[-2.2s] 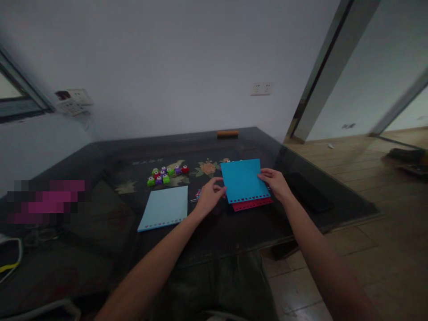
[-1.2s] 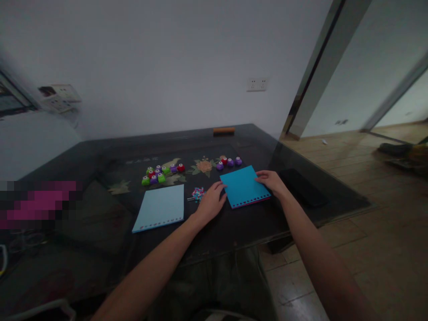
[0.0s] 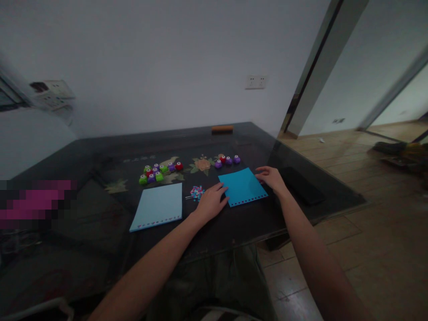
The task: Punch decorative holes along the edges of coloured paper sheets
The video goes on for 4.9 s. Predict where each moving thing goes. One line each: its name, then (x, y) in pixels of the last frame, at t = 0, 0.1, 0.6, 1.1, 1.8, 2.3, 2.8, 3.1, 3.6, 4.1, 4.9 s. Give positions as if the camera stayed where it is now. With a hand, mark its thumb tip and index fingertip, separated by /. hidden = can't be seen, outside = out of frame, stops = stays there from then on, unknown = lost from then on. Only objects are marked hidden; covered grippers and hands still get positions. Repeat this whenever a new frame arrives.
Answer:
pale blue paper sheet: (158, 206) (158, 206) (158, 206) (158, 206) (158, 206) (160, 205) (159, 205) (159, 204) (158, 202) (156, 202) (149, 169)
left hand: (228, 198)/(229, 188) (228, 198)/(229, 188) (228, 198)/(229, 188) (210, 181)/(215, 176) (152, 191)/(154, 186) (159, 199)/(157, 185) (159, 199)/(157, 187) (156, 197)/(157, 184) (148, 199)/(150, 198) (146, 205)/(135, 212) (149, 186)/(148, 193)
right hand: (255, 176)/(255, 171) (257, 175)/(257, 170) (256, 175)/(255, 172) (256, 172)/(255, 170) (180, 183)/(180, 178) (173, 195)/(176, 182) (174, 195)/(175, 180) (174, 195)/(175, 182) (174, 195)/(176, 182) (172, 193)/(175, 180) (175, 174)/(176, 173)

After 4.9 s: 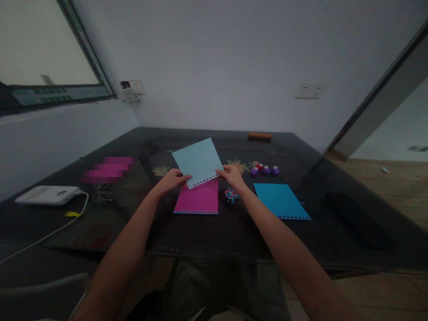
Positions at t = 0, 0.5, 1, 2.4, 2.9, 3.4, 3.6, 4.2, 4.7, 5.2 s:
pale blue paper sheet: (198, 162) (181, 150) (174, 149) (188, 151) (224, 152) (227, 157) stops
green owl-shaped paper punch: (198, 171) (198, 171) (198, 170) (213, 167) (245, 174) (240, 179) (239, 180) stops
left hand: (192, 177)/(189, 183) (183, 167)/(181, 173) (182, 166)/(182, 169) (192, 169)/(193, 175) (225, 171)/(225, 172) (224, 176)/(224, 178) stops
right hand: (215, 171)/(216, 171) (212, 164)/(209, 171) (197, 173)/(200, 169) (210, 172)/(209, 166) (247, 172)/(245, 170) (240, 182)/(240, 178) (240, 181)/(239, 178) stops

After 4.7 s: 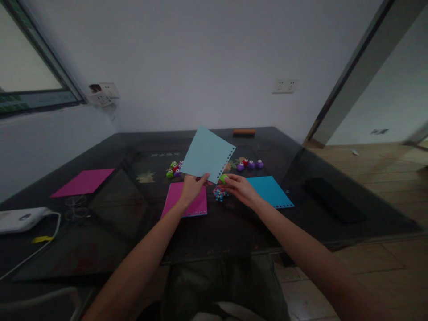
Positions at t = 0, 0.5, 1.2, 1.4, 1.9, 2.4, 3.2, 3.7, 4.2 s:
right hand: (225, 180)/(222, 177) (224, 181)/(222, 178) (220, 186)/(220, 180) stops

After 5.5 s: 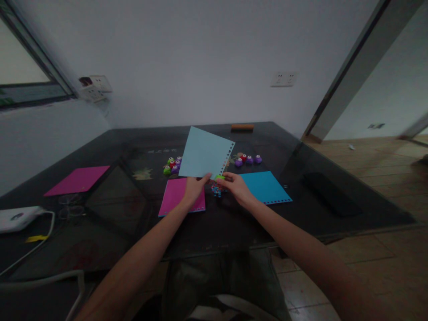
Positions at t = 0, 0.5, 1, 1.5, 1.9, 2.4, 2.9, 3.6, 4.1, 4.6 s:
pale blue paper sheet: (207, 153) (207, 153) (207, 153) (207, 153) (206, 153) (206, 154) (205, 155) (201, 152) stops
left hand: (210, 173)/(208, 168) (210, 174)/(207, 168) (211, 174)/(208, 168) (212, 174)/(208, 168) (212, 174)/(209, 168) (213, 176)/(209, 169) (212, 176)/(210, 175) stops
right hand: (217, 181)/(217, 177) (217, 181)/(217, 177) (216, 181)/(217, 177) (217, 180)/(219, 178) (217, 180)/(219, 177) (218, 181)/(219, 177) (217, 181)/(218, 177) (216, 182)/(217, 176) (222, 173)/(219, 175) (226, 169)/(223, 177)

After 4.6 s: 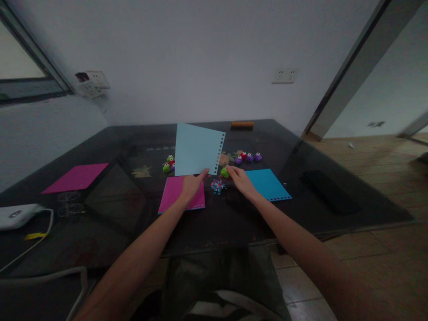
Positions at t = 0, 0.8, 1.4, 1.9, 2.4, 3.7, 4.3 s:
pale blue paper sheet: (199, 150) (199, 150) (202, 150) (206, 150) (210, 153) (225, 160) (227, 163)
green owl-shaped paper punch: (225, 172) (223, 175) (230, 168) (252, 147) (255, 157) hidden hidden
left hand: (207, 169)/(208, 172) (208, 170)/(208, 176) (208, 169)/(207, 173) (208, 170)/(207, 173) (211, 173)/(209, 174) (214, 175)/(214, 174) (211, 172)/(210, 171)
right hand: (226, 166)/(223, 175) (222, 173)/(223, 178) (228, 169)/(226, 165) (250, 148)/(250, 145) (255, 161)/(254, 157) (242, 156)/(240, 158) (242, 160)/(243, 158)

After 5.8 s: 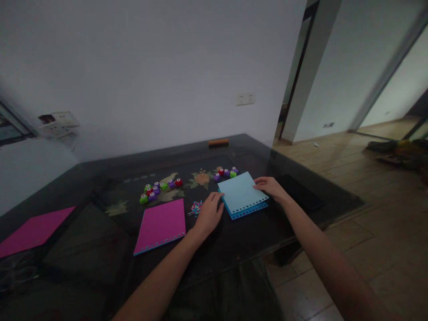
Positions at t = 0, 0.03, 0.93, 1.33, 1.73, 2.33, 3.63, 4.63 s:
left hand: (223, 204)/(227, 196) (223, 205)/(228, 197) (230, 213)/(231, 204) (230, 214)/(231, 205) (230, 214)/(231, 205) (230, 212)/(231, 204) (155, 211)/(158, 206) (159, 218)/(158, 205)
right hand: (253, 187)/(253, 183) (253, 187)/(253, 183) (253, 190)/(253, 186) (254, 189)/(253, 183) (254, 189)/(253, 184) (255, 189)/(253, 185) (183, 194)/(181, 194) (178, 213)/(179, 198)

